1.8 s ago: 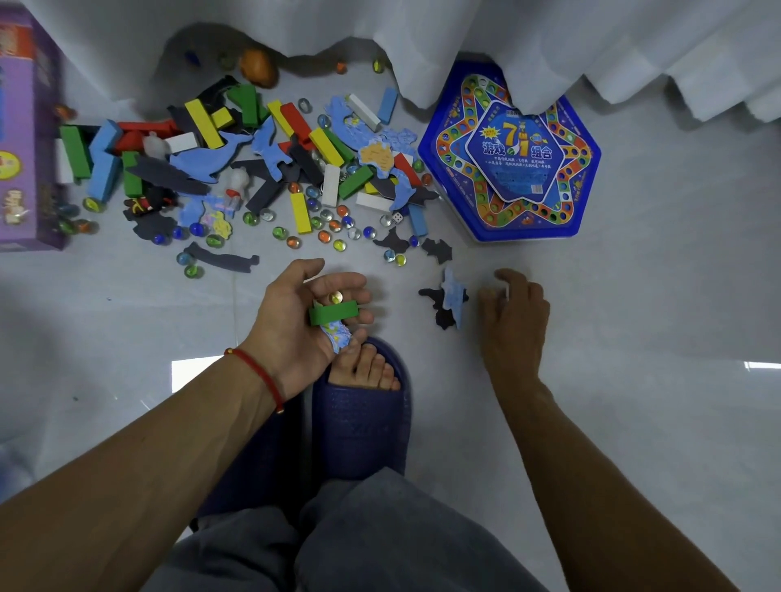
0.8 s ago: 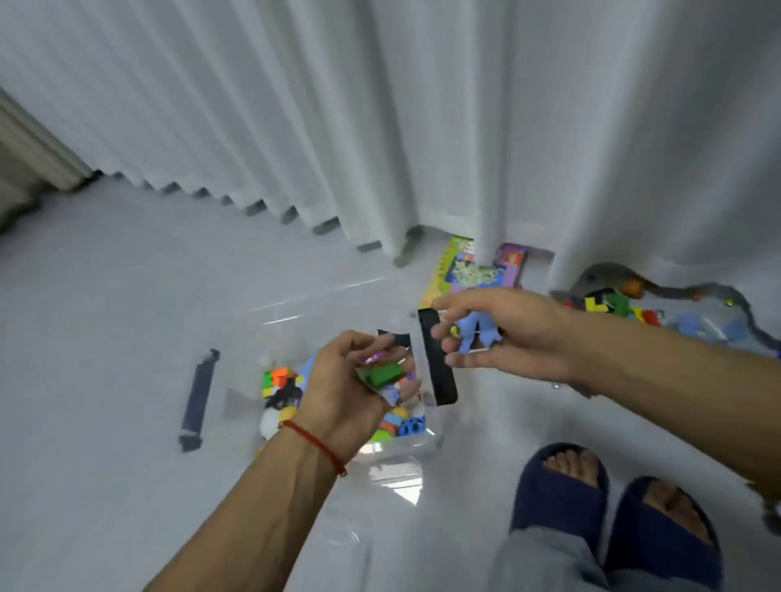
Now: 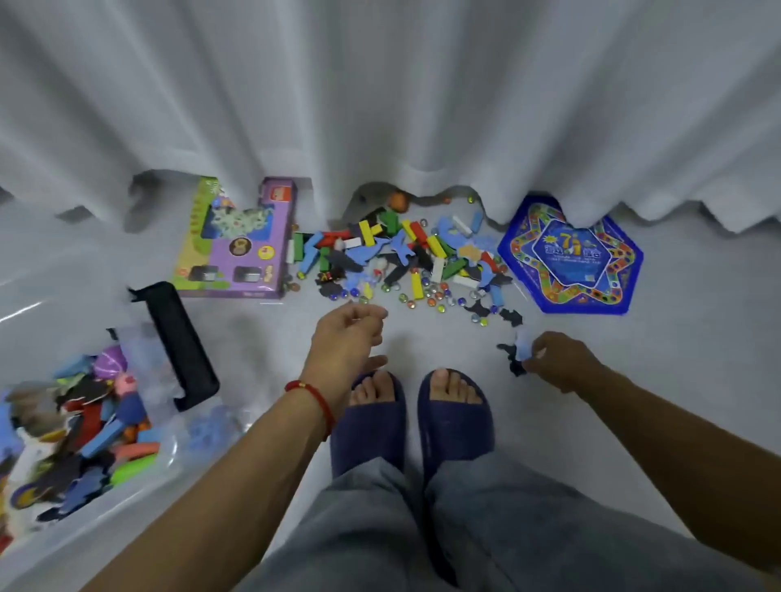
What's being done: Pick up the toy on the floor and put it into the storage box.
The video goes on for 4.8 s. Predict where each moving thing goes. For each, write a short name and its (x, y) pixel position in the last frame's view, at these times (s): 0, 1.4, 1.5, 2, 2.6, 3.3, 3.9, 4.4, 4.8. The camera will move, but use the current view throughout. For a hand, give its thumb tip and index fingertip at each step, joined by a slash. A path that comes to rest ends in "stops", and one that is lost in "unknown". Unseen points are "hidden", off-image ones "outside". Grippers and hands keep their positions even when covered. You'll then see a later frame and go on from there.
pink, blue and black puzzle pieces: (516, 353) (428, 351) (428, 351) (422, 351) (400, 355) hidden hidden hidden hidden
small dark puzzle piece: (511, 317) (507, 321) (511, 321) (501, 308) (386, 318) (2, 349) hidden hidden hidden
left hand: (373, 321)/(387, 315) (450, 311)/(460, 321) (448, 311)/(459, 321) (441, 311)/(455, 321) (410, 315)/(433, 321) outside (308, 317)/(307, 302) (358, 328)/(345, 287) (353, 316)/(347, 293)
right hand: (519, 362)/(539, 353) (501, 326)/(512, 310) (508, 331)/(512, 315) (497, 304)/(498, 302) (476, 322)/(466, 325) outside (389, 282)/(393, 288) (385, 342)/(377, 322) (363, 308)/(358, 276)

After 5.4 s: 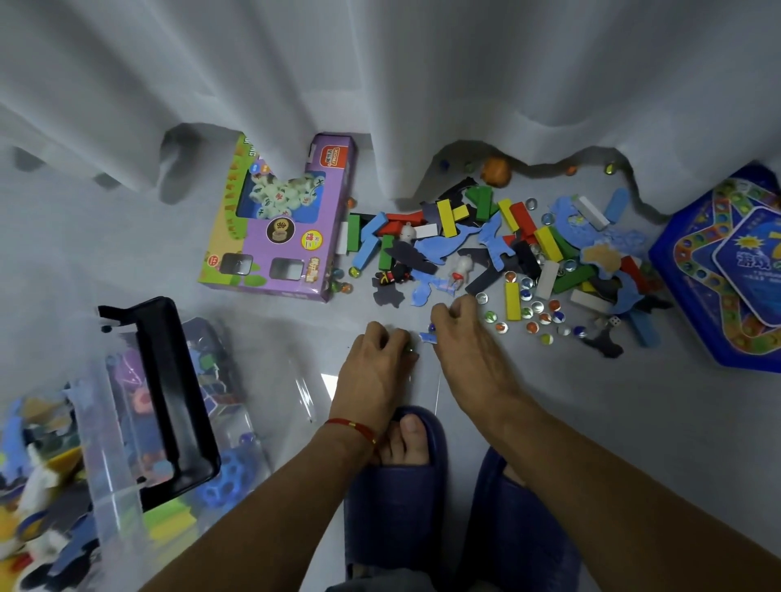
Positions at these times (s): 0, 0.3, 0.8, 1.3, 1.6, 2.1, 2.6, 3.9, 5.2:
blue and yellow puzzle piece: (427, 337) (444, 347) (466, 327) (107, 450) hidden hidden hidden hidden hidden
red block: (404, 217) (404, 217) (404, 217) (404, 217) (404, 217) (404, 217) (404, 217) (417, 215) outside
bunch of blue and green blocks: (362, 239) (362, 239) (362, 239) (362, 239) (362, 239) (362, 239) (362, 239) (383, 225) hidden
left hand: (412, 356)/(407, 339) (406, 372)/(407, 346) (408, 356)/(419, 359) outside outside outside/(47, 463) (395, 311)/(387, 279) (390, 238)/(388, 209) outside
right hand: (454, 352)/(443, 321) (468, 363)/(459, 348) (500, 345)/(488, 332) outside/(33, 457) outside (389, 240)/(399, 253) (514, 326)/(513, 297) (410, 214)/(410, 196) outside

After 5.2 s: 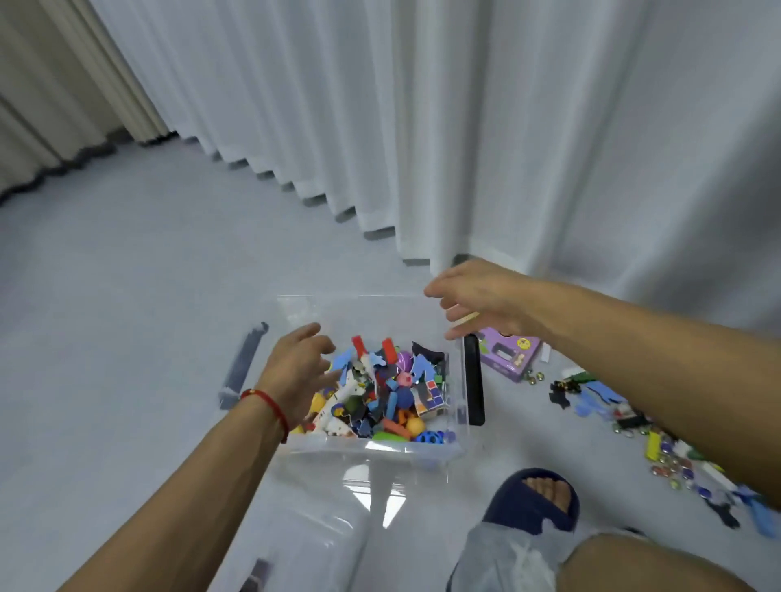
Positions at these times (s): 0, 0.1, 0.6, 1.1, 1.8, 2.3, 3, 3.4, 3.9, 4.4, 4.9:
green block and puzzle pieces bunch: hidden hidden hidden hidden (739, 437) outside (680, 527) (676, 521) (517, 362) hidden hidden
blue whale-shaped puzzle piece: hidden hidden hidden hidden hidden (618, 377) (620, 378) (602, 387) (364, 348) hidden hidden
left hand: (330, 349)/(328, 331) (341, 347)/(345, 328) (570, 414)/(585, 407) (621, 414)/(627, 382) (630, 413)/(628, 391) (600, 417)/(612, 399) (606, 395)/(613, 390) (610, 407)/(596, 392) (386, 365)/(380, 362) (452, 380)/(459, 355) (578, 436)/(578, 415)
right hand: (427, 293)/(431, 292) (459, 311)/(460, 313) (722, 473)/(721, 467) (703, 457)/(734, 436) (708, 448)/(722, 421) outside (656, 510)/(666, 517) (657, 514)/(669, 530) (485, 336)/(478, 347) (547, 359)/(548, 367) (607, 482)/(611, 469)

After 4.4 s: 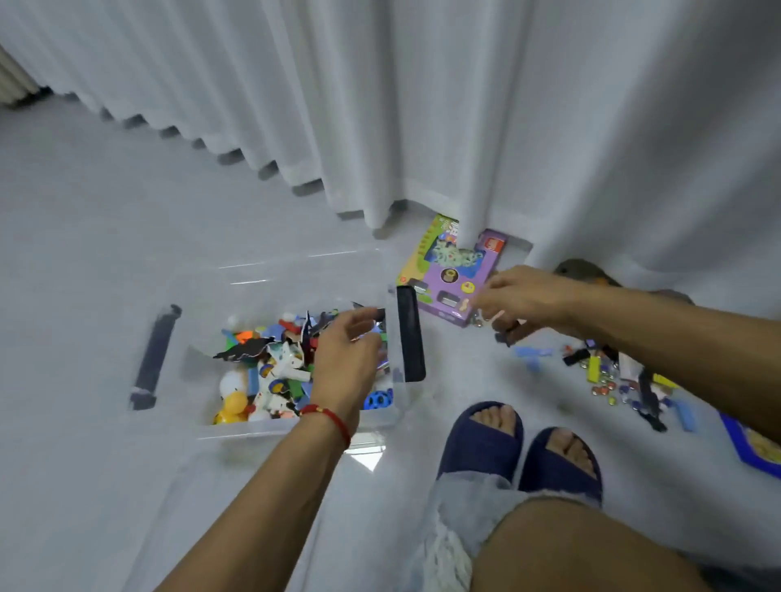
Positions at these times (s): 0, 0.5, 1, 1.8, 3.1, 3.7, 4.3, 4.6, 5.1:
light blue branched puzzle piece: (532, 356) (532, 356) (541, 355) (566, 358) (602, 395) (587, 376) (312, 371) (293, 364) hidden
handful of glass marbles: hidden (607, 387) (604, 384) (603, 416) (676, 427) hidden hidden hidden hidden
long curved dark puzzle piece: (648, 393) (648, 393) (648, 393) (648, 393) (648, 393) (649, 384) (419, 304) hidden hidden
left hand: (375, 342)/(381, 313) (520, 371)/(520, 350) (529, 376)/(539, 355) (561, 359)/(568, 355) (600, 387)/(601, 375) (598, 380)/(602, 392) (320, 337)/(332, 341) (292, 333)/(285, 344) (459, 343)/(471, 339)
right hand: (474, 303)/(477, 310) (550, 408)/(553, 396) (608, 377)/(601, 383) (607, 403)/(604, 407) (686, 405)/(668, 409) (673, 405)/(659, 410) (455, 298)/(461, 309) (367, 311)/(372, 317) (644, 324)/(645, 340)

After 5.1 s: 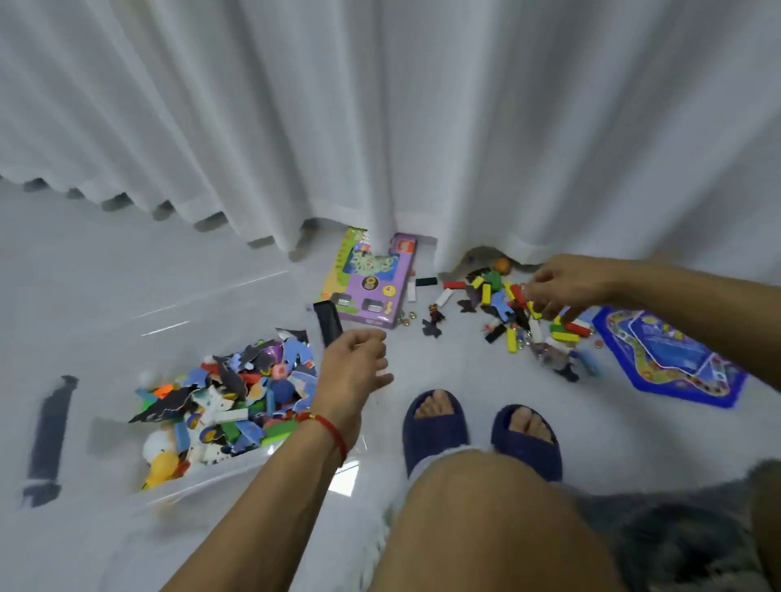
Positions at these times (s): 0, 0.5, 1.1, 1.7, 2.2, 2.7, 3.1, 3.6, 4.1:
red and yellow blocks: (571, 332) (571, 332) (561, 332) (562, 326) (515, 361) (509, 364) (511, 368) (471, 374) (205, 401)
light blue block: (588, 364) (588, 364) hidden hidden hidden hidden (589, 359) (585, 342) (287, 317)
left hand: (376, 345)/(387, 338) (488, 347)/(494, 344) (502, 358)/(509, 348) (501, 349)/(510, 340) (523, 339)/(534, 344) (519, 341)/(526, 348) (521, 343)/(528, 351) (485, 346)/(484, 349) (208, 372)/(214, 374)
right hand: (529, 292)/(534, 306) (579, 359)/(583, 347) (553, 333)/(568, 317) (561, 333)/(569, 323) (552, 341)/(551, 338) (575, 385)/(569, 361) (580, 355)/(584, 347) (577, 333)/(570, 327) (258, 307)/(255, 317)

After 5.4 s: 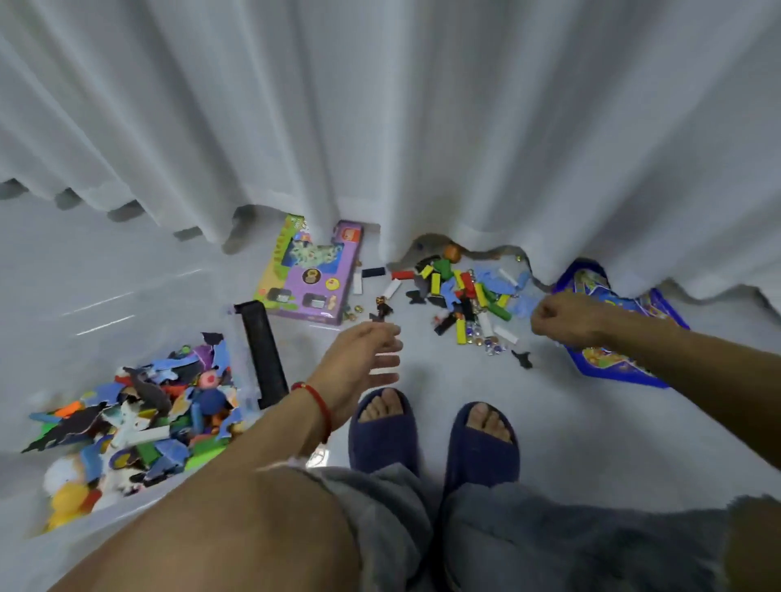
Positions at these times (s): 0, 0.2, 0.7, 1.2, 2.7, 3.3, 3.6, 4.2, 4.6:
gray puzzle piece and black figurine: (382, 311) (382, 311) (379, 304) (390, 343) (24, 376) hidden hidden hidden hidden
small cluster of colored marbles: (351, 314) (351, 314) hidden hidden outside hidden hidden hidden hidden
white curtain: (403, 122) (403, 122) (403, 122) (403, 122) (403, 122) (403, 122) (403, 122) (403, 122) (491, 178)
left hand: (393, 334)/(401, 335) (386, 353)/(386, 346) (358, 320)/(360, 304) (367, 337)/(369, 331) outside (18, 399)/(44, 365) (327, 314)/(338, 297) (428, 300)/(430, 284) (427, 262)/(435, 235)
right hand: (536, 327)/(546, 337) (510, 381)/(510, 364) (378, 325)/(370, 296) (391, 354)/(392, 329) outside (122, 317)/(143, 312) (457, 282)/(459, 286) (493, 310)/(494, 294) (554, 263)/(558, 243)

